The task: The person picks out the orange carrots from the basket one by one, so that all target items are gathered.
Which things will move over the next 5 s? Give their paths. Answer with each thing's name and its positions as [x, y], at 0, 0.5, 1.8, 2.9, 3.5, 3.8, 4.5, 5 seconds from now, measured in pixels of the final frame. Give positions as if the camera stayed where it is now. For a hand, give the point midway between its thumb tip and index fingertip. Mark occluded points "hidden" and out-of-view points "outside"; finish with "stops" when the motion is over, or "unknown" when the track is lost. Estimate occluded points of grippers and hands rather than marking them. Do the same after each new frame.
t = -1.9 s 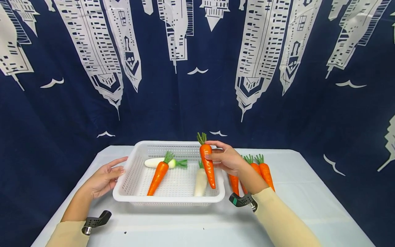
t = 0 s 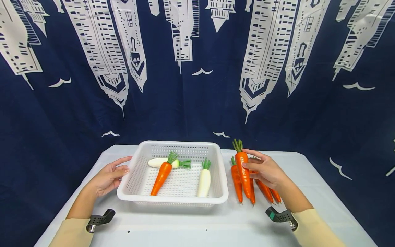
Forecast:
orange carrot with dark green top: [244, 171] [253, 173] [278, 176] [282, 180] stops
right hand: [246, 157] [255, 159] [280, 162] [283, 170] [282, 170] [283, 170] [285, 170] [284, 167]

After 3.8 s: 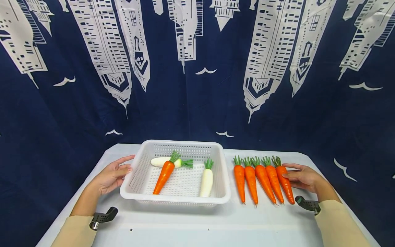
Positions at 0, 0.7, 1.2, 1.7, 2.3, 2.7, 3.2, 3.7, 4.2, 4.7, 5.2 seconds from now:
right hand: [286, 171] [288, 171] [288, 168] [284, 164] [263, 165] [249, 167] [233, 167] [220, 169] [214, 168] [204, 167] [193, 163]

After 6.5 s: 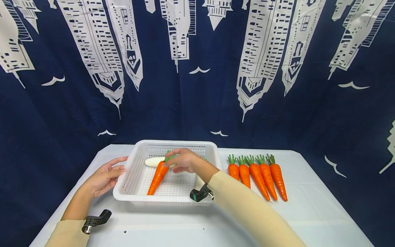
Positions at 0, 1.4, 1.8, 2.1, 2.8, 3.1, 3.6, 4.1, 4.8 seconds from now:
orange carrot with green top: [159, 175] [159, 176] [159, 175] [160, 174] [162, 172] [165, 170] [171, 167] [175, 164] [182, 166]
right hand: [168, 162] [163, 166] [164, 166] [163, 165] [165, 162] [168, 158] [174, 154] [178, 151] [183, 152]

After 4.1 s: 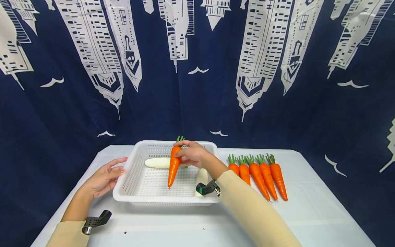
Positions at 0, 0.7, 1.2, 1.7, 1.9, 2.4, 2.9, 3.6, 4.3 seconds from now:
orange carrot with green top: [175, 164] [181, 166] [187, 166] [191, 166] [193, 166] [200, 168] [210, 168] [223, 172] [238, 175]
right hand: [178, 151] [182, 153] [188, 152] [193, 152] [194, 152] [202, 153] [211, 154] [225, 157] [239, 159]

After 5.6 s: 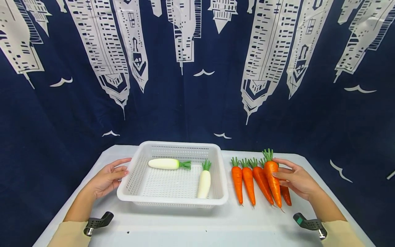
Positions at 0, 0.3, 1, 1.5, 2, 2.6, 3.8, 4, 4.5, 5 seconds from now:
orange carrot with green top: [273, 180] [281, 181] [293, 181] stops
right hand: [275, 165] [282, 167] [294, 167] [294, 170] stops

